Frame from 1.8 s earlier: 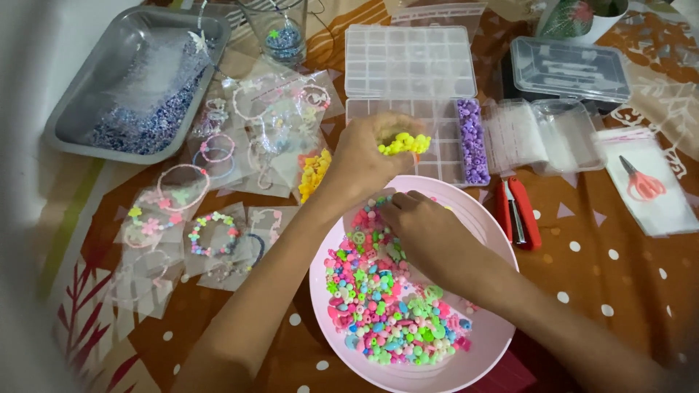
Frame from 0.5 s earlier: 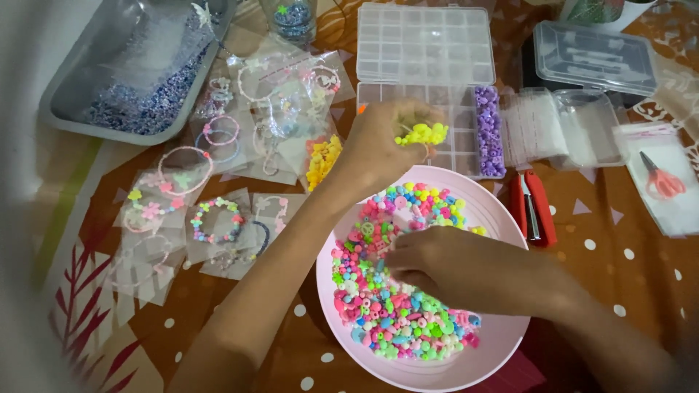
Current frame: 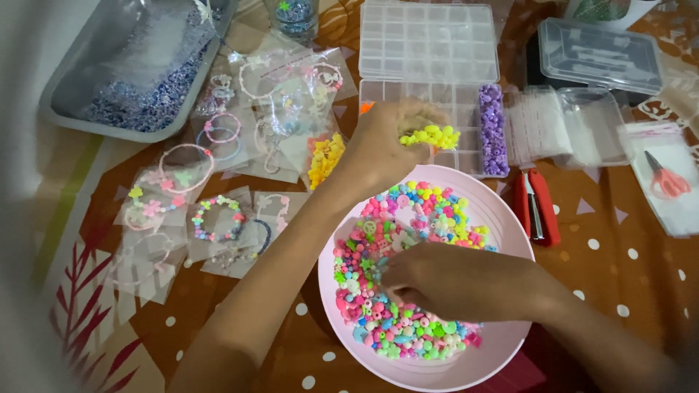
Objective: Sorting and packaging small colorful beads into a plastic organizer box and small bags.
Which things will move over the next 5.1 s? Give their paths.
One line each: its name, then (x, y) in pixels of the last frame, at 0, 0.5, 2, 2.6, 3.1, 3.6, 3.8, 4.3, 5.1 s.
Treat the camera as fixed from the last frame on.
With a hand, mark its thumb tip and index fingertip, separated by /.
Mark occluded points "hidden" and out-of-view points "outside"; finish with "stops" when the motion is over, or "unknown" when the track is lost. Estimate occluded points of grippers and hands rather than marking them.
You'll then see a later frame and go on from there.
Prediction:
small clear bag of yellow beads: (430, 136) (427, 144) (426, 129) (425, 130) (424, 136) (440, 183) (442, 181) (422, 131) (426, 131)
empty clear plastic bag with red strip: (481, 9) (481, 9) (481, 9) (481, 9) (481, 9) (537, 111) (516, 111) outside outside
left hand: (436, 148)/(444, 115) (441, 156)/(451, 128) (437, 138)/(439, 106) (437, 137)/(436, 106) (435, 146)/(437, 114) (441, 199)/(465, 180) (434, 195)/(438, 185) (429, 140)/(434, 109) (436, 139)/(440, 108)
right hand: (402, 292)/(385, 296) (452, 191)/(429, 191) (430, 205)/(423, 198) (431, 205)/(412, 200) (436, 205)/(418, 206) (572, 98)/(561, 95) (556, 108)/(527, 85) (424, 186)/(407, 185) (413, 194)/(400, 184)

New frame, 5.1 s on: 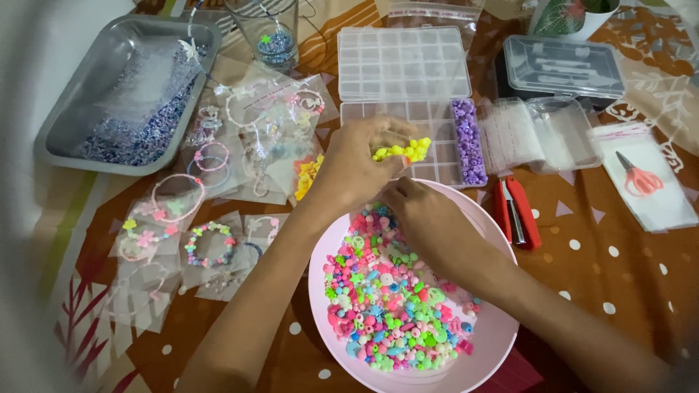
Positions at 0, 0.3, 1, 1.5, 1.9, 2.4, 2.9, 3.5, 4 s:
small clear bag of yellow beads: (403, 150) (403, 149) (403, 150) (416, 185) (419, 189) (421, 193) (419, 184) (408, 164) (407, 164)
empty clear plastic bag with red strip: (433, 19) (433, 19) (433, 19) (506, 112) (474, 130) (472, 127) (479, 105) (455, 72) (455, 72)
left hand: (413, 156)/(415, 127) (417, 155)/(412, 125) (414, 156)/(410, 125) (415, 203)/(436, 175) (413, 200)/(418, 188) (419, 208)/(422, 193) (414, 201)/(434, 173) (414, 171)/(420, 144) (412, 172)/(419, 145)
right hand: (398, 209)/(385, 200) (409, 208)/(393, 204) (395, 216)/(382, 214) (572, 79)/(556, 75) (523, 98)/(511, 103) (502, 109)/(484, 95) (504, 129)/(479, 109) (436, 225)/(412, 219) (424, 222)/(406, 210)

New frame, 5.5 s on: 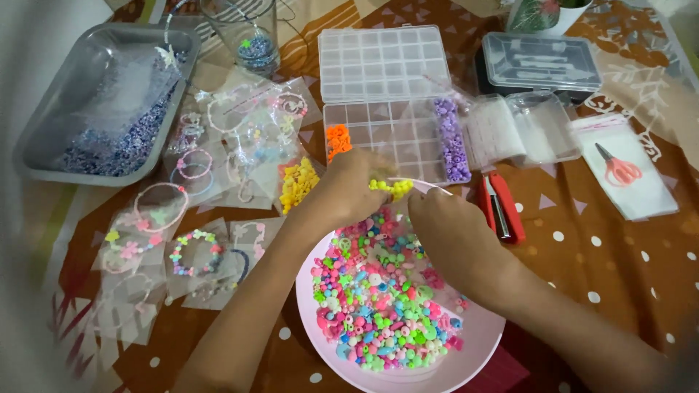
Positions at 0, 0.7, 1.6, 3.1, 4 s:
small clear bag of yellow beads: (391, 186) (376, 176) stops
left hand: (383, 191)/(393, 174) (377, 191)/(366, 168) (376, 185)/(376, 169) stops
right hand: (441, 224)/(426, 219) (416, 216)/(392, 205) (403, 217)/(389, 215) (409, 195)/(393, 194) (396, 214)/(374, 206)

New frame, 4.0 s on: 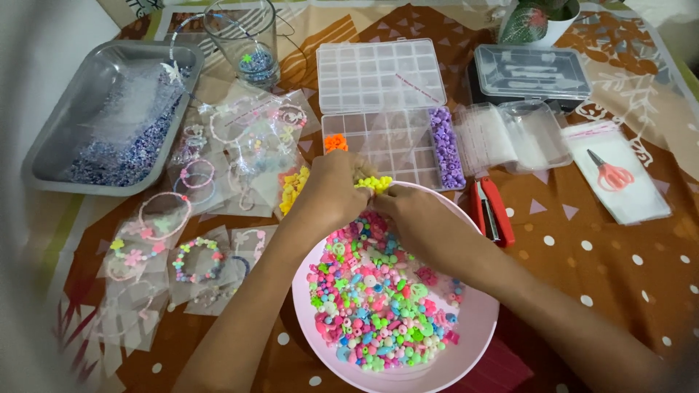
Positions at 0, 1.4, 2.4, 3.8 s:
right hand: (391, 220)/(370, 213) (389, 222)/(367, 211) (399, 225)/(373, 212) (406, 216)/(385, 215)

